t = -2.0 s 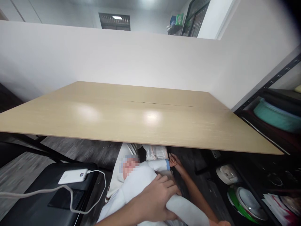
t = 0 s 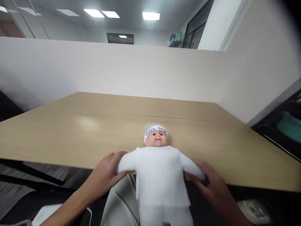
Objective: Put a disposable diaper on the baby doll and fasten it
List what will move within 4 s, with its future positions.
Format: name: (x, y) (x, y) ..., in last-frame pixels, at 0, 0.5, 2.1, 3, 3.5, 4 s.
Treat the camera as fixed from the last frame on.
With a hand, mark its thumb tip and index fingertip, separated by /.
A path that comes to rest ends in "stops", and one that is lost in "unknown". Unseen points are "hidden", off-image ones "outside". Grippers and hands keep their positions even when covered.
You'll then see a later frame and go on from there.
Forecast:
baby doll in white outfit: (162, 188) (159, 151) (156, 113) stops
white disposable diaper: hidden hidden hidden (163, 200) outside (162, 197)
left hand: (129, 169)/(129, 156) (134, 142)/(132, 135) (133, 114)/(133, 109) (166, 210)/(160, 214) outside (158, 212)/(158, 198)
right hand: (192, 173)/(190, 160) (184, 150)/(181, 142) (175, 118)/(178, 110) (175, 208)/(176, 205) outside (169, 209)/(172, 195)

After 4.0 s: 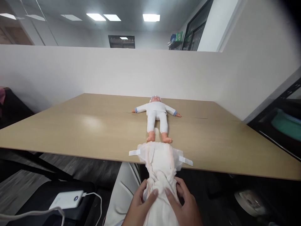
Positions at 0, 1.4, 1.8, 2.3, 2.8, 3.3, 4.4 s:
baby doll in white outfit: (157, 111) (157, 111) (155, 107) (152, 100) (153, 102) (155, 109) (155, 111)
white disposable diaper: (161, 179) (157, 168) (159, 160) (157, 135) (155, 128) stops
left hand: (158, 189)/(158, 181) (155, 137)/(166, 135) (165, 122)/(170, 119) (163, 102)/(165, 98) (164, 107)/(166, 103) (154, 124)/(159, 117) (141, 129)/(150, 127)
right hand: (167, 189)/(170, 179) (155, 157)/(152, 145) (153, 149)/(150, 139) (150, 118)/(149, 114) (157, 116)/(154, 114) (165, 123)/(162, 116) (171, 127)/(165, 127)

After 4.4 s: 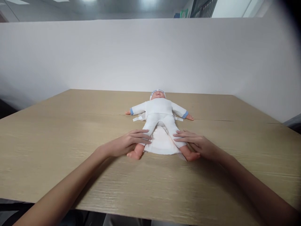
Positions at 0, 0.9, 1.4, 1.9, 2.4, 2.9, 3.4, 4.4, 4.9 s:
white disposable diaper: (161, 139) (161, 124) (158, 116) (161, 130) (162, 134) (161, 137) (160, 136) (161, 134) (159, 132)
left hand: (138, 146)/(152, 144) (153, 117)/(154, 117) (155, 102)/(154, 104) (154, 112)/(152, 116) (180, 125)/(177, 122) (179, 130)/(176, 122) (178, 131)/(174, 120) (171, 119)/(170, 111) (140, 127)/(136, 126)
right hand: (186, 142)/(175, 141) (175, 119)/(172, 121) (166, 105)/(162, 105) (173, 120)/(171, 118) (186, 132)/(188, 132) (184, 133)/(191, 133) (187, 129)/(189, 135) (175, 134)/(170, 120) (164, 125)/(163, 123)

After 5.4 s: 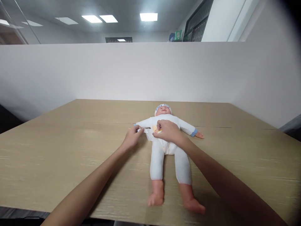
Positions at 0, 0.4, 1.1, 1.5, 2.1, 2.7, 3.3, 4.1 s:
left hand: (144, 129)/(142, 133) (158, 125)/(155, 130) (159, 131)/(156, 126) (159, 133)/(159, 126) (162, 150)/(163, 148) (169, 153)/(162, 154) (167, 152)/(163, 152) (166, 152)/(163, 151)
right hand: (155, 133)/(160, 130) (155, 131)/(161, 131) (159, 126)/(164, 130) (163, 129)/(168, 128) (174, 154)/(172, 152) (173, 154)/(173, 153) (171, 159)/(170, 153) (172, 157)/(171, 152)

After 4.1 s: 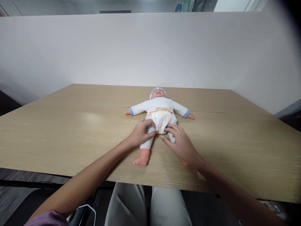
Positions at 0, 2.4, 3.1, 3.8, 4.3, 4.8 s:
left hand: (158, 132)/(155, 130) (156, 124)/(154, 126) (156, 125)/(153, 125) (152, 120)/(153, 124) (154, 121)/(153, 126) (147, 116)/(147, 113)
right hand: (163, 136)/(163, 132) (167, 128)/(168, 128) (167, 128)/(168, 128) (166, 130)/(166, 126) (168, 127)/(168, 126) (175, 119)/(175, 114)

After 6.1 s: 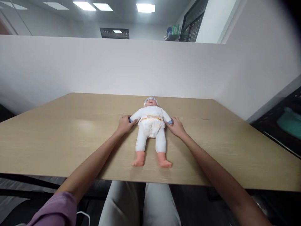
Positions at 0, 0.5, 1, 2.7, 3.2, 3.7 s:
baby doll in white outfit: (151, 117) (174, 180) outside hidden hidden outside
white disposable diaper: (151, 126) (194, 206) outside hidden hidden outside
left hand: (136, 120)/(133, 118) (142, 217)/(135, 200) outside unknown
right hand: (167, 123)/(167, 119) (193, 161)/(187, 153) outside/(172, 224) unknown

